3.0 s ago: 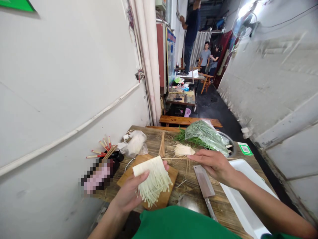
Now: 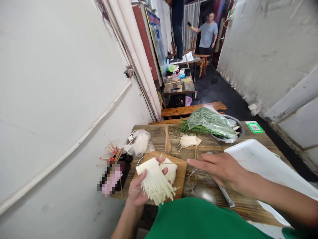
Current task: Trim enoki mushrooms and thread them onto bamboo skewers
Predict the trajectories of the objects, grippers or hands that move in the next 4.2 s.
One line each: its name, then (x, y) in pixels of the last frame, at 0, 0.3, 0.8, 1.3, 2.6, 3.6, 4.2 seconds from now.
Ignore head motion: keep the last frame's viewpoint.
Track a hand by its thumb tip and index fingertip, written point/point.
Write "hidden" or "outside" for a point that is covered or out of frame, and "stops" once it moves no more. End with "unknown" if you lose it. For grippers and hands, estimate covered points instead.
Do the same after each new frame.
flat enoki mushroom bunch: (155, 180) (153, 182) (155, 184) (157, 187) (169, 231) outside (169, 178)
bamboo skewer: (183, 163) (183, 165) (181, 166) (184, 168) (208, 218) (212, 230) (189, 162)
left hand: (148, 170)/(154, 159) (147, 171)/(151, 162) (147, 176)/(153, 167) (151, 181)/(159, 171) outside/(189, 231) outside (170, 169)/(177, 164)
right hand: (208, 167)/(189, 161) (205, 167)/(188, 163) (203, 171)/(188, 164) (208, 170)/(190, 166) (229, 217)/(211, 214) (234, 226)/(218, 226) (198, 164)/(192, 163)

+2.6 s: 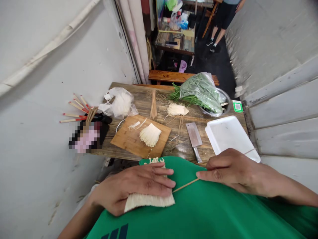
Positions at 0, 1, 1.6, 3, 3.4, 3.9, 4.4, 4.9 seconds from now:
flat enoki mushroom bunch: (151, 197) (153, 208) (153, 144) (152, 128) (153, 128) (151, 123) (154, 125) (156, 126)
bamboo skewer: (193, 182) (196, 192) (178, 130) (180, 118) (180, 118) (180, 114) (181, 117) (182, 119)
left hand: (141, 216)/(173, 195) (147, 227)/(177, 204) (156, 135)/(165, 130) (160, 119)/(161, 116) (161, 118)/(161, 116) (160, 113)/(160, 110) (162, 115)/(162, 113) (164, 121)/(163, 117)
right hand: (214, 181)/(197, 179) (219, 190)/(201, 188) (189, 132)/(181, 131) (192, 121)/(181, 120) (193, 120)/(181, 120) (193, 116)/(182, 116) (195, 119)/(183, 117) (192, 124)/(179, 119)

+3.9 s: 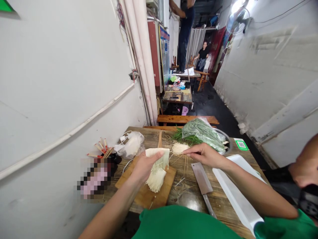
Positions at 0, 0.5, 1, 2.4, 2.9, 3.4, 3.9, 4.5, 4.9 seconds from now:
flat enoki mushroom bunch: (159, 160) (160, 161) (162, 162) (164, 176) (163, 173) (164, 173) (166, 174) stops
bamboo skewer: (180, 153) (180, 155) (180, 157) (177, 166) (177, 162) stops
left hand: (165, 152)/(166, 150) (166, 154)/(166, 152) (167, 158)/(167, 155) (170, 170)/(170, 167) (169, 164)/(169, 161) (170, 166)/(171, 164) (171, 165)/(172, 165) stops
right hand: (189, 155)/(181, 154) (190, 157)/(182, 156) (188, 161)/(178, 157) (187, 170)/(175, 169) (184, 165)/(175, 164) (186, 167)/(176, 166) (187, 167)/(175, 165) (186, 167)/(176, 165) (183, 165)/(176, 165)

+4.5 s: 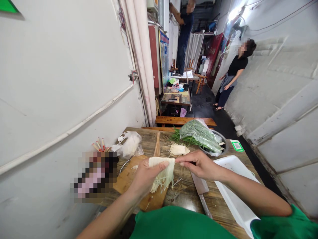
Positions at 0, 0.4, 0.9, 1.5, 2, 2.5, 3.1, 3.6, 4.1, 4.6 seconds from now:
flat enoki mushroom bunch: (163, 172) (164, 171) (165, 170) (166, 170) (168, 168) (170, 170) (169, 168) (170, 169) (172, 172) (170, 166)
bamboo skewer: (176, 161) (176, 160) (178, 160) (178, 160) (180, 157) (182, 159) (181, 156) (182, 156) (183, 157) (182, 153)
left hand: (168, 163)/(169, 162) (169, 162)/(170, 162) (168, 162)/(170, 159) (169, 162)/(171, 159) (169, 159)/(170, 155) (169, 162)/(172, 159) (169, 158)/(171, 156) (170, 159)/(172, 157) (174, 160)/(176, 158) (170, 155)/(171, 151)
right hand: (182, 165)/(172, 163) (179, 162)/(173, 163) (181, 162)/(175, 164) (180, 162)/(179, 167) (180, 159)/(182, 165) (185, 162)/(181, 167) (186, 160)/(178, 164) (187, 161)/(178, 163) (187, 161)/(181, 165) (185, 156)/(180, 160)

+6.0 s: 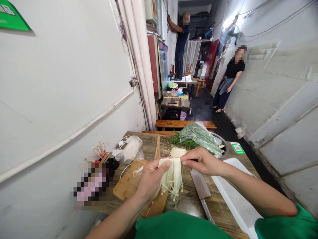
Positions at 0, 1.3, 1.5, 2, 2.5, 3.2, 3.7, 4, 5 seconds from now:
flat enoki mushroom bunch: (171, 175) (173, 173) (175, 171) (173, 169) (170, 176) (165, 177) (161, 178) (162, 178) (160, 175)
bamboo skewer: (181, 160) (182, 157) (180, 157) (180, 159) (177, 165) (172, 168) (169, 169) (169, 168) (173, 164)
left hand: (172, 163)/(174, 159) (171, 160)/(176, 156) (174, 161)/(179, 157) (174, 164)/(176, 159) (169, 170)/(171, 165) (167, 174)/(168, 167) (163, 173)/(165, 170) (163, 172)/(164, 169) (160, 167)/(162, 162)
right hand: (183, 164)/(182, 171) (184, 161)/(186, 167) (183, 161)/(185, 167) (184, 163)/(179, 166) (182, 168)/(171, 168) (178, 173)/(167, 174) (177, 172)/(162, 170) (176, 173)/(163, 170) (174, 167)/(165, 160)

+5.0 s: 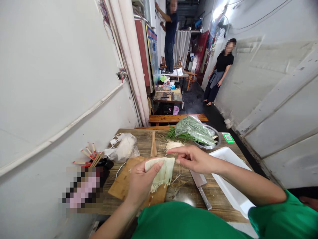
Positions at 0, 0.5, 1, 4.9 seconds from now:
flat enoki mushroom bunch: (162, 171) (169, 163) (175, 155) (166, 192)
bamboo skewer: (176, 159) hidden hidden (207, 164)
right hand: (177, 161)/(167, 156) (180, 158)/(175, 151) (187, 157)/(183, 151) (192, 194)/(176, 190)

